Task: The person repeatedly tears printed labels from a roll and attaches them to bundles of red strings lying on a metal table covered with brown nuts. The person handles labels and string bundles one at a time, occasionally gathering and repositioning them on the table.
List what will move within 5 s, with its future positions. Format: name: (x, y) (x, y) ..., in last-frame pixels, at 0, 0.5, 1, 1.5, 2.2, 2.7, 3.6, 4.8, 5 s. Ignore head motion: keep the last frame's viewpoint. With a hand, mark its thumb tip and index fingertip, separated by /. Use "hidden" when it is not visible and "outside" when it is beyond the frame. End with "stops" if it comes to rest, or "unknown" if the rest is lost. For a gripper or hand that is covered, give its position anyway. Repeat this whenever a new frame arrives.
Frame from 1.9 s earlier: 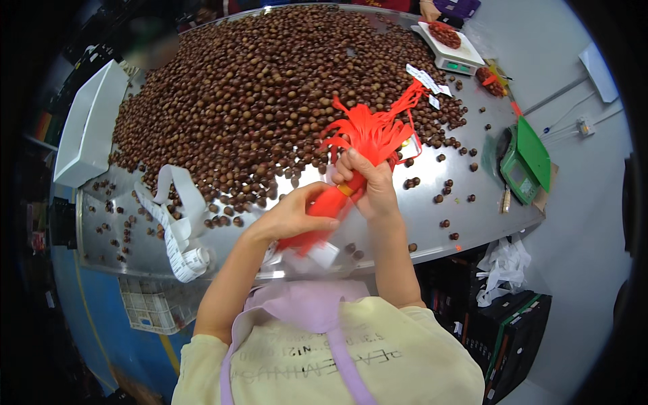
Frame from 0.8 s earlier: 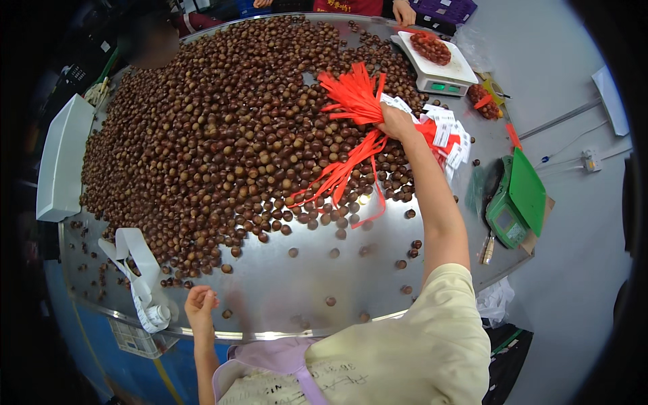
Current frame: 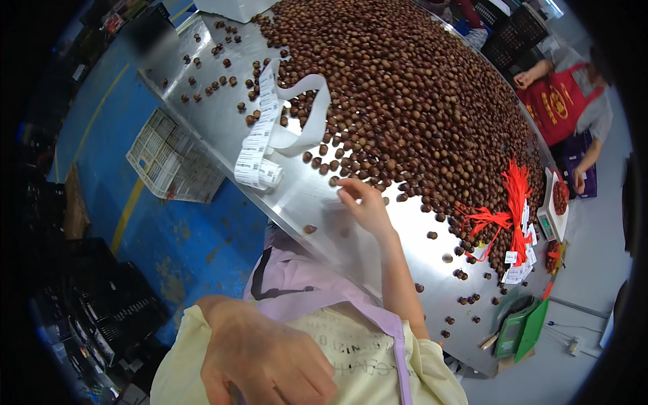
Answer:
roll of white printed labels with trailing strip: (261, 137) (270, 133) (264, 103) (273, 113) (285, 130) (291, 122) (283, 131) stops
thick bundle of red strings with white tags: hidden hidden hidden (468, 80) (447, 203) (450, 207) (422, 216) (394, 186) (392, 184)
left hand: outside (125, 173)/(171, 162) (238, 103)/(243, 98) (282, 91)/(287, 90) (298, 120)/(299, 106) (310, 141)/(314, 138) (388, 243)/(399, 231) (385, 190)/(396, 209) (391, 200)/(392, 216)
right hand: (342, 193)/(341, 184) (278, 110)/(290, 100) (275, 81)/(281, 81) (298, 123)/(306, 111) (445, 217)/(451, 232) (463, 217)/(464, 200) (454, 205)/(454, 200) (420, 148)/(418, 141) (414, 146)/(412, 138)

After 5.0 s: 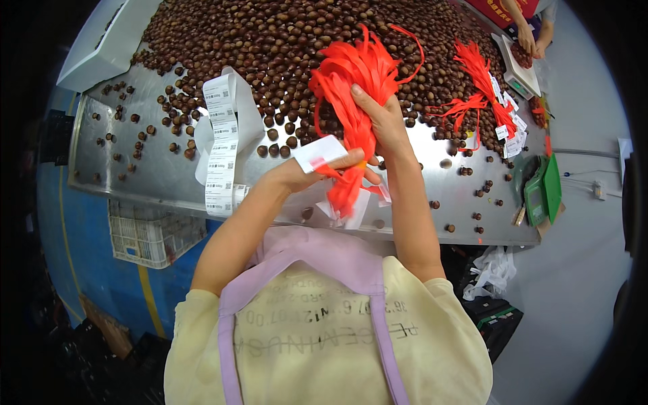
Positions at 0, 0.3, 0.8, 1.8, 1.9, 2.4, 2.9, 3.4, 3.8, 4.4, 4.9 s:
thick bundle of red strings with white tags: (357, 140) (324, 117) (334, 121) (317, 131) (311, 131) (304, 139) (313, 134) (329, 92) (343, 69) stops
single red string with white tag: (416, 69) (416, 69) (416, 69) (416, 69) (416, 69) (416, 69) (416, 69) (416, 69) (416, 69) (400, 28) (382, 13)
left hand: (364, 153)/(373, 163) (346, 124)/(352, 117) (348, 120)/(356, 114) (348, 128)/(360, 138) (338, 122)/(349, 137) (315, 115)/(319, 126) (318, 112)/(323, 122) (320, 3)/(317, 10) (328, 21)/(313, 18) outside outside
right hand: (356, 87)/(349, 77) (387, 103)/(379, 96) (339, 158)/(342, 126) (337, 162)/(347, 151) (330, 167)/(342, 154) (323, 180)/(336, 174) (332, 185)/(337, 184) (328, 163)/(329, 162) (367, 94)/(373, 79) (415, 79)/(417, 79) (469, 58)/(465, 54)

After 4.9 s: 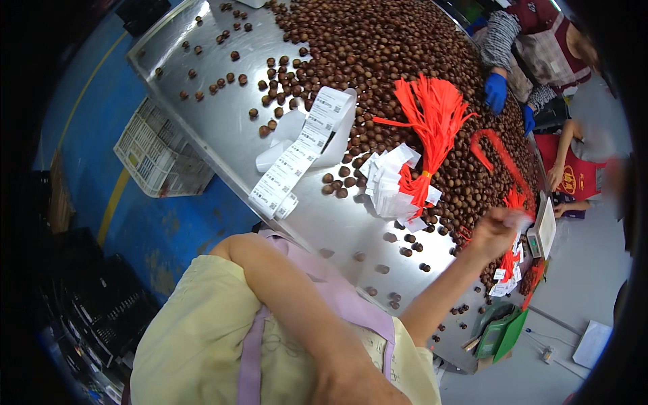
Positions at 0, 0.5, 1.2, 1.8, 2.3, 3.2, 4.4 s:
roll of white printed labels with trailing strip: (306, 150) (306, 150) (295, 155) (306, 149) (310, 142) (328, 202) (355, 242)
single red string with white tag: (509, 172) (372, 192) (442, 235) (422, 231) (422, 233) (408, 233) (450, 234)
left hand: outside outside (280, 198)/(264, 160) (286, 161)/(268, 125) (317, 98)/(311, 97) (363, 247)/(368, 246) (367, 232)/(366, 228)
right hand: (522, 218)/(521, 213) (410, 227)/(405, 226) (455, 247)/(452, 236) (425, 239)/(432, 231) (399, 235)/(400, 228) (383, 234)/(369, 234) (417, 247)/(421, 245)

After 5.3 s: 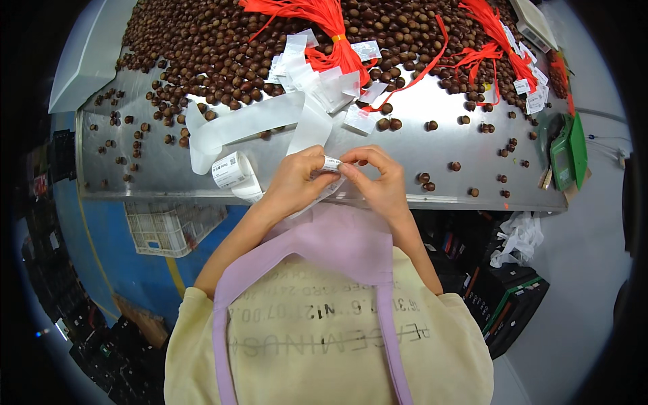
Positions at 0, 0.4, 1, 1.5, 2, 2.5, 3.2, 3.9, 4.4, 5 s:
roll of white printed labels with trailing strip: (289, 152) (291, 151) (302, 169) (310, 180) (324, 184) (328, 186) (325, 185) (325, 186) (321, 180) (300, 171)
single red string with white tag: (415, 81) (415, 81) (415, 81) (415, 81) (410, 85) (409, 89) (404, 93) (405, 96) (431, 76) (494, 30)
left hand: (335, 177)/(336, 170) (328, 180)/(325, 166) (332, 168)/(320, 151) (325, 160)/(321, 161) (341, 154)/(340, 156) (346, 152)/(346, 155) (345, 150)/(347, 148) (348, 155)/(346, 154) (333, 153)/(331, 157) (309, 144)/(309, 142)
right hand: (344, 169)/(346, 158) (345, 167)/(351, 161) (349, 160)/(356, 155) (377, 127)/(380, 127) (370, 126)/(370, 125) (368, 143)/(362, 136) (365, 147)/(357, 136) (366, 142)/(362, 139) (467, 72)/(459, 73) (483, 25)/(494, 27)

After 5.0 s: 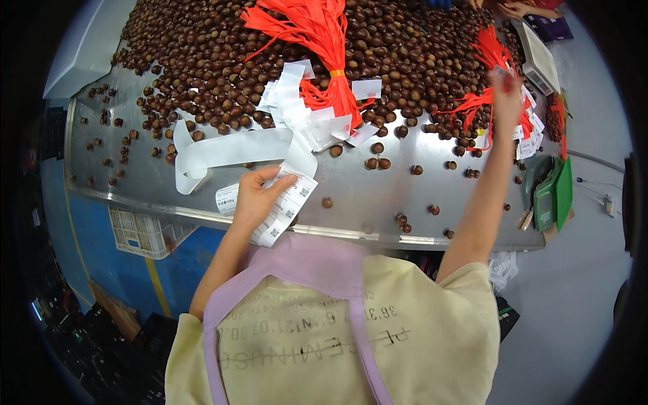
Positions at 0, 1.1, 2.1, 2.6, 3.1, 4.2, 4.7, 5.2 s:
roll of white printed labels with trailing strip: (281, 206) (278, 209) (287, 214) (285, 211) (291, 214) (302, 214) stops
thick bundle of red strings with white tags: (334, 65) (382, 109) (374, 101) (384, 97) (386, 137) stops
left hand: (293, 180)/(293, 177) (292, 176)/(293, 175) (300, 187)/(301, 185) (299, 183)/(298, 183) (305, 186)/(304, 184) (320, 191)/(316, 180) (321, 195)/(315, 188) (315, 193)/(308, 191)
right hand: (490, 71)/(501, 72) (396, 127)/(383, 122) (376, 122)/(378, 118) (333, 124)/(337, 119) (352, 200)/(351, 183) (343, 188)/(337, 181) (334, 190)/(336, 183) (337, 188)/(356, 163)

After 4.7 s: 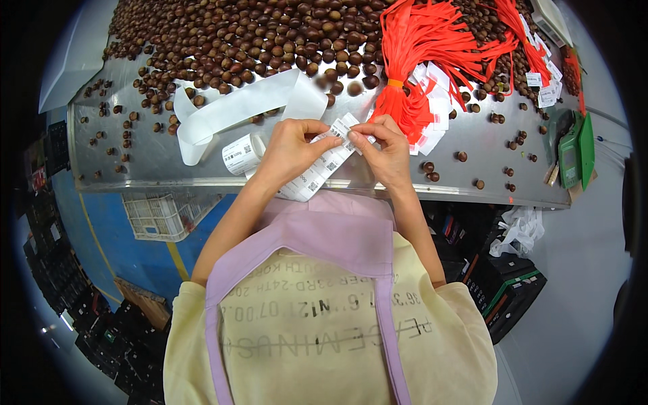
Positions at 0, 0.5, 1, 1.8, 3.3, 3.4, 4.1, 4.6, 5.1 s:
roll of white printed labels with trailing strip: (318, 168) (316, 171) (320, 169) (319, 169) (320, 163) (321, 162) (260, 138) (242, 148) (267, 154)
left hand: (338, 144)/(330, 137) (331, 142)/(324, 141) (329, 141)/(322, 142) (342, 137)/(336, 139) (339, 141)/(329, 139) (338, 140)/(328, 139) (261, 109)/(265, 104) (234, 120)/(239, 116) (253, 136)/(255, 130)
right hand: (352, 137)/(353, 129) (355, 136)/(372, 108) (367, 131)/(360, 134) (363, 138)/(358, 130) (370, 131)/(369, 130) (371, 130)/(370, 129) (412, 115)/(406, 114) (374, 112)/(377, 110) (399, 85)/(413, 88)

